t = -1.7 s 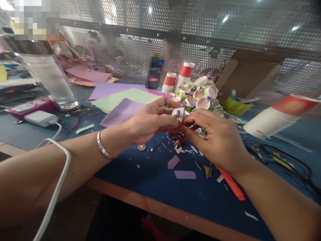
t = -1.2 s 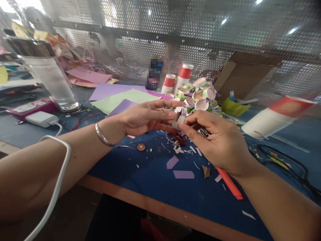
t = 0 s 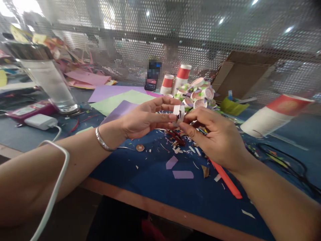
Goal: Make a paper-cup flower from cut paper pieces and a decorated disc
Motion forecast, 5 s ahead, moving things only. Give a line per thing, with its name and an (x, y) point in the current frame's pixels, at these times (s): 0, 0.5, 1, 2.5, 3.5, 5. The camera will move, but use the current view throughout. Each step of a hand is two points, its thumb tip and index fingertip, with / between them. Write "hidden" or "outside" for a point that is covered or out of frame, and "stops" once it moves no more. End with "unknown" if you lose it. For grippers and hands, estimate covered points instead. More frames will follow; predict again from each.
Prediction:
white paper-cup base with purple strip: (179, 114) (181, 118) (178, 117) (175, 116) (175, 116) (181, 122)
left hand: (175, 117)/(180, 105) (179, 121)/(187, 110) (174, 114)/(184, 107) (171, 105)/(179, 111) (180, 120)/(182, 117) (186, 137)/(184, 114)
right hand: (182, 125)/(184, 129) (184, 127)/(186, 132) (184, 124)/(184, 127) (183, 122)/(182, 120) (182, 125)/(179, 128) (195, 116)/(189, 116)

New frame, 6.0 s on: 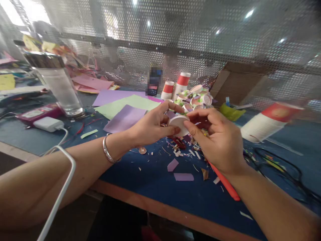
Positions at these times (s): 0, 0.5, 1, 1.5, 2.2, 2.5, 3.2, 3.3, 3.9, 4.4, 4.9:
white paper-cup base with purple strip: (179, 125) (179, 127) (180, 125) (180, 126) (179, 129) (178, 129) (178, 132) (178, 130) (175, 127) (175, 124) (174, 122)
left hand: (182, 131)/(183, 114) (180, 110)/(173, 114) (174, 113)/(169, 116) (174, 115)/(166, 111) (176, 117)/(179, 125) (176, 117)/(177, 124) (179, 135)/(181, 129) (178, 133)/(179, 127) (177, 136)/(172, 124) (179, 134)/(170, 123) (181, 129)/(167, 121)
right hand: (185, 123)/(187, 118) (184, 124)/(186, 119) (185, 124)/(188, 119) (186, 123)/(188, 120) (185, 126)/(183, 121) (185, 126)/(180, 121) (183, 127)/(182, 125) (183, 127)/(184, 120) (183, 127)/(183, 124) (184, 127)/(183, 125) (183, 127)/(182, 121)

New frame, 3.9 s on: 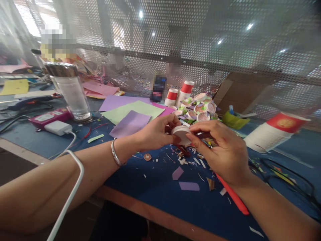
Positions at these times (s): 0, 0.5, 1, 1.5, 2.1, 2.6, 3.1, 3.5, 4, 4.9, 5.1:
white paper-cup base with purple strip: (182, 135) (181, 132) (180, 130) (180, 131) (182, 130) (186, 132) (185, 135) (186, 133) (188, 132) (186, 132) (184, 131)
left hand: (183, 143)/(179, 131) (185, 142)/(176, 131) (187, 137)/(173, 129) (186, 139)/(181, 123) (180, 133)/(181, 124) (190, 129)/(184, 121) (190, 129)/(183, 127) (192, 129)/(184, 126) (189, 129)/(185, 125) (186, 133)/(183, 123) (186, 137)/(182, 122)
right hand: (189, 135)/(189, 133) (191, 135)/(190, 133) (189, 135)/(188, 129) (187, 139)/(188, 131) (190, 139)/(191, 130) (194, 133)/(194, 127) (192, 134)/(190, 125) (185, 141)/(186, 124) (190, 141)/(189, 124) (183, 142)/(186, 126) (183, 141)/(188, 125)

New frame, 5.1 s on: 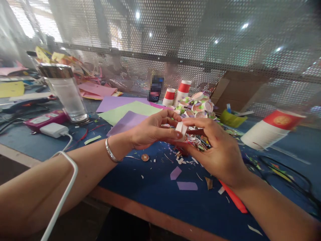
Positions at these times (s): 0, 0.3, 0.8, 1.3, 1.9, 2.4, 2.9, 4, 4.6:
white paper-cup base with purple strip: (181, 131) (181, 130) (181, 130) (178, 134) (177, 131) (177, 130) (175, 135) (175, 130) (179, 139)
left hand: (183, 137)/(179, 121) (185, 133)/(178, 122) (186, 135)/(176, 126) (182, 132)/(174, 131) (182, 134)/(171, 131) (183, 131)/(169, 130) (180, 131)/(174, 133) (182, 137)/(171, 132) (189, 139)/(176, 133)
right hand: (180, 140)/(184, 124) (180, 139)/(185, 126) (181, 140)/(184, 126) (178, 143)/(179, 130) (180, 139)/(182, 129) (180, 139)/(181, 127) (177, 142)/(177, 130) (180, 139)/(180, 127) (188, 132)/(189, 125)

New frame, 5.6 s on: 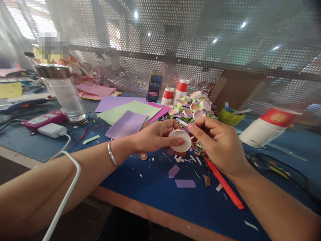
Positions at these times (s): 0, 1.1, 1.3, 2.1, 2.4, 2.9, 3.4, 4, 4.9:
white paper-cup base with purple strip: (180, 140) (179, 130) (181, 127) (181, 128) (181, 129) (181, 129) (179, 131) (174, 129) (174, 128)
left hand: (186, 141)/(181, 135) (177, 121)/(186, 125) (177, 122)/(188, 120) (180, 122)/(184, 128) (178, 122)/(183, 132) (177, 121)/(182, 132) (179, 123)/(183, 129) (178, 128)/(182, 122) (177, 134)/(181, 131)
right hand: (188, 126)/(189, 133) (178, 137)/(181, 123) (181, 135)/(183, 121) (179, 139)/(183, 125) (179, 140)/(183, 127) (178, 139)/(182, 128) (180, 138)/(181, 125) (186, 128)/(189, 116) (183, 130)/(184, 125)

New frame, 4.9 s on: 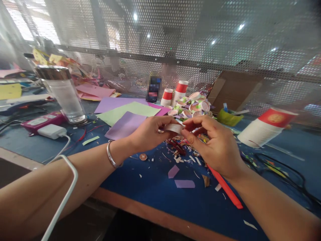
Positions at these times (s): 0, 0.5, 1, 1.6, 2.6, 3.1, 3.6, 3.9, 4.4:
white paper-cup base with purple strip: (174, 129) (175, 123) (172, 131) (178, 125) (182, 124) (177, 135) (177, 138) (175, 138) (173, 137)
left hand: (176, 134)/(180, 132) (170, 126)/(181, 121) (170, 135)/(171, 130) (184, 139)/(177, 119) (182, 131)/(185, 114) (183, 130)/(172, 138) (189, 133)/(184, 143) (189, 138)/(181, 139) (182, 135)/(182, 138)
right hand: (183, 131)/(183, 126) (183, 129)/(191, 116) (175, 136)/(179, 126) (180, 130)/(184, 123) (183, 127)/(188, 120) (184, 127)/(184, 127) (185, 127)/(188, 133) (183, 128)/(187, 137) (185, 131)/(186, 133)

